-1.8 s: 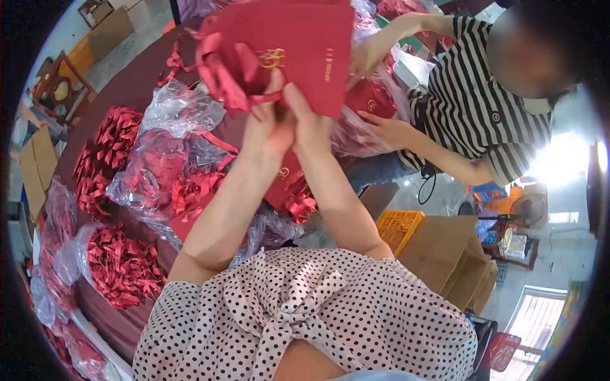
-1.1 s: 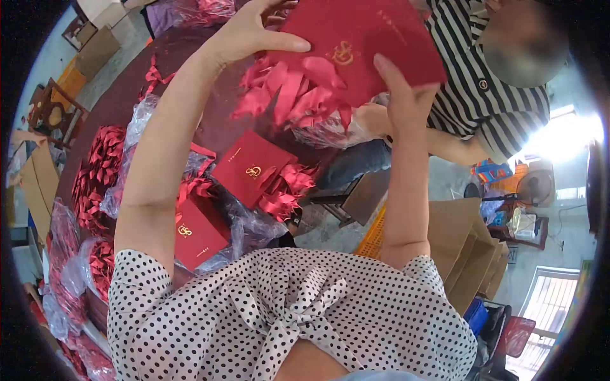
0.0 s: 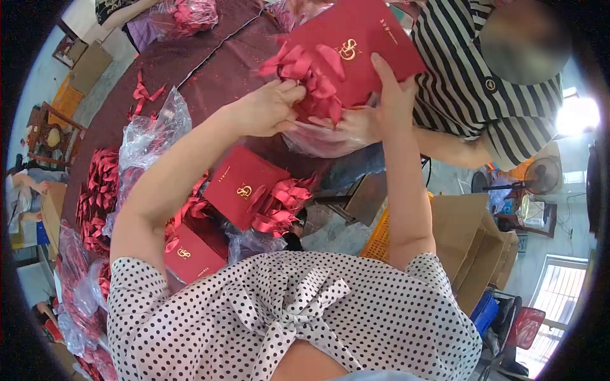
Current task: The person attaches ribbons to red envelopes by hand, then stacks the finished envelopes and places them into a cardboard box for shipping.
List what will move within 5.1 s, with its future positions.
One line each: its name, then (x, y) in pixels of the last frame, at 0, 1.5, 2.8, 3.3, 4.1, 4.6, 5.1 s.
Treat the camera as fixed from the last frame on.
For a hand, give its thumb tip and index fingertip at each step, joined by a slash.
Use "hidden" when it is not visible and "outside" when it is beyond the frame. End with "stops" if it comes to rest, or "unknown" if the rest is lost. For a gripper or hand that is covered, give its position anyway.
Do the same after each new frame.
stack of red envelopes with ribbons: (345, 55) (317, 94) hidden (315, 107) stops
stack of red envelopes with ribbons: (252, 192) (252, 192) (250, 193) (254, 195) (258, 186) (246, 191) (236, 198)
clear plastic bag: (319, 135) (301, 129) (291, 132) stops
left hand: (294, 131)/(289, 119) (257, 93)/(256, 92) (246, 193)/(227, 165) (246, 193)/(228, 163) (242, 199)/(245, 147) (243, 161)/(243, 172) (240, 181)/(243, 191)
right hand: (374, 58)/(387, 48) (345, 81)/(346, 76) (252, 143)/(270, 132) (257, 184)/(270, 163) (272, 189)/(282, 162) (270, 186)/(252, 189) (260, 197)/(241, 199)

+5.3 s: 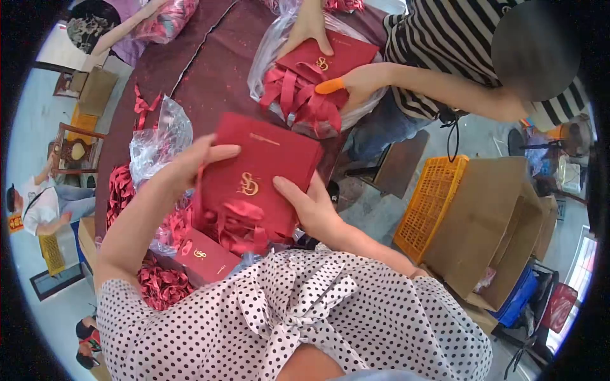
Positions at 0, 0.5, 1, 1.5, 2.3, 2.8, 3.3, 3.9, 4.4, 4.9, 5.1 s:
stack of red envelopes with ribbons: (253, 181) (296, 52) (317, 15) (317, 4) (323, 26) (325, 42) (318, 43) (338, 47) stops
stack of red envelopes with ribbons: (202, 253) (202, 253) (202, 253) (202, 253) (202, 253) (202, 253) (202, 253) (202, 253) (203, 243) (202, 237) (199, 241)
left hand: (238, 148)/(239, 144) (262, 62)/(260, 20) (278, 3)/outside outside (270, 5)/(289, 12) (308, 39)/(304, 26) (295, 46)/(277, 30) (129, 190)/(126, 180) (190, 265)/(189, 256) (183, 246)/(193, 238) (184, 250)/(191, 240)
right hand: (280, 176)/(279, 160) (313, 66)/(352, 8) (357, 48)/outside (356, 21)/outside (339, 75)/(313, 46) (344, 53)/(313, 45) (301, 47)/(274, 66) (333, 89)/(322, 81) (206, 247)/(210, 228) (192, 239)/(200, 227) (188, 246)/(194, 233)

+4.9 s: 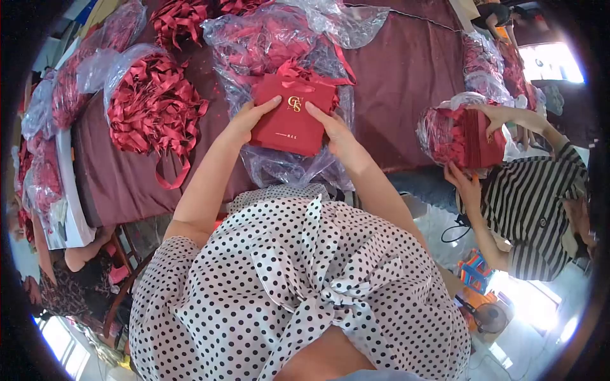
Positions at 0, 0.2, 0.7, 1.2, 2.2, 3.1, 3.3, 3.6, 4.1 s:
stack of red envelopes with ribbons: (293, 110) (293, 110) (385, 104) (380, 104) (399, 72) (394, 26) (409, 31) (441, 41) (479, 112)
left hand: (279, 96)/(275, 99) (278, 100)/(279, 100) (353, 110)/(361, 79) (365, 108)/(374, 79) (379, 65)/(388, 70) (363, 48)/(388, 52) (366, 51)/(394, 51) (397, 59)/(438, 61) (458, 110)/(484, 36)
right hand: (310, 104)/(308, 103) (311, 107)/(308, 102) (393, 131)/(396, 113) (403, 121)/(398, 111) (449, 134)/(444, 100) (388, 143)/(498, 101) (402, 99)/(467, 82) (444, 103)/(481, 90) (477, 146)/(490, 126)

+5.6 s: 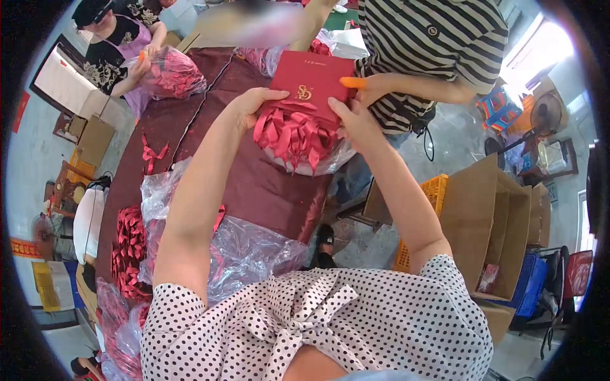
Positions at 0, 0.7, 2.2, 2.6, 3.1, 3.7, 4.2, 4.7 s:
stack of red envelopes with ribbons: (305, 95) (309, 93) (325, 139) (325, 139) hidden hidden hidden hidden
stack of red envelopes without ribbons: hidden hidden (447, 333) (447, 333) (447, 333) (447, 333) (443, 302) (432, 299)
left hand: (287, 92)/(295, 95) (285, 90)/(289, 91) (339, 291)/(342, 289) (389, 307)/(389, 305) (447, 301)/(448, 299) (488, 289)/(486, 279) (453, 301)/(451, 291) (447, 292)/(446, 290)
right hand: (330, 99)/(330, 100) (295, 125)/(312, 91) (375, 320)/(381, 318) (420, 336)/(419, 336) (423, 339)/(426, 341) (478, 315)/(473, 319) (447, 305)/(447, 315) (444, 313)/(440, 313)

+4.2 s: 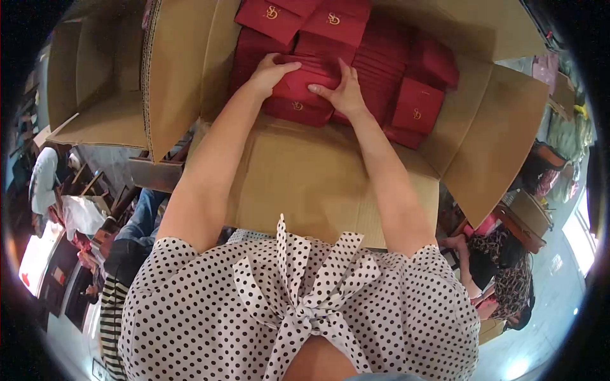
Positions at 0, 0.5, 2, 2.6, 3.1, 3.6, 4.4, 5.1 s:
stack of red envelopes without ribbons: (307, 76) (301, 113) (291, 241) (286, 248) (287, 249) (288, 238) (288, 238) (359, 227)
stack of red envelopes without ribbons: (297, 110) (297, 110) (297, 110) (297, 110) (297, 110) (302, 235) (292, 234) (246, 205)
left hand: (298, 61)/(279, 56) (275, 109)/(272, 105) (268, 287)/(258, 244) (267, 286)/(258, 249) (263, 289)/(271, 281) (292, 310)/(297, 290) (290, 302)/(291, 290) (225, 317)/(223, 288)
right hand: (310, 92)/(341, 62) (328, 109)/(333, 96) (304, 285)/(316, 244) (303, 280)/(320, 244) (299, 282)/(313, 252) (295, 283)/(314, 240) (300, 268)/(320, 236) (372, 268)/(365, 251)

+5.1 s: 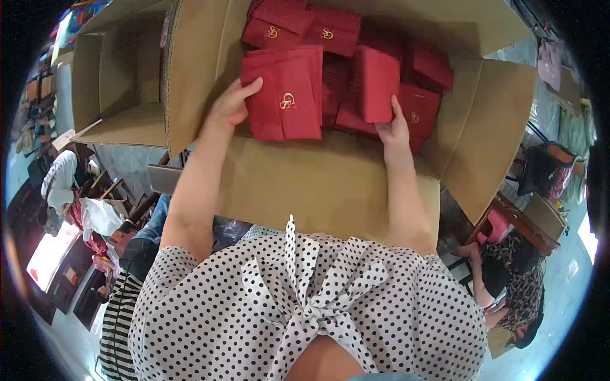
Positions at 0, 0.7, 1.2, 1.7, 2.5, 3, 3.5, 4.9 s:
stack of red envelopes without ribbons: (377, 84) (327, 96) (356, 89) (362, 100) (366, 102) (347, 107) (341, 120) (330, 125)
stack of red envelopes without ribbons: (284, 95) (310, 103) (298, 98) (300, 95) (306, 110) (309, 127) (313, 139) (307, 133)
left hand: (262, 78)/(266, 69) (292, 79)/(296, 66) (278, 80)/(283, 67) (298, 93)/(282, 80) (294, 90)/(288, 82) (296, 107)/(294, 104) (304, 112)/(308, 109) (307, 121)/(296, 93)
right hand: (392, 96)/(385, 92) (334, 103)/(325, 103) (371, 102)/(363, 100) (382, 110)/(378, 105) (383, 114)/(377, 109) (365, 118)/(360, 115) (355, 126)/(357, 125) (341, 115)/(340, 119)

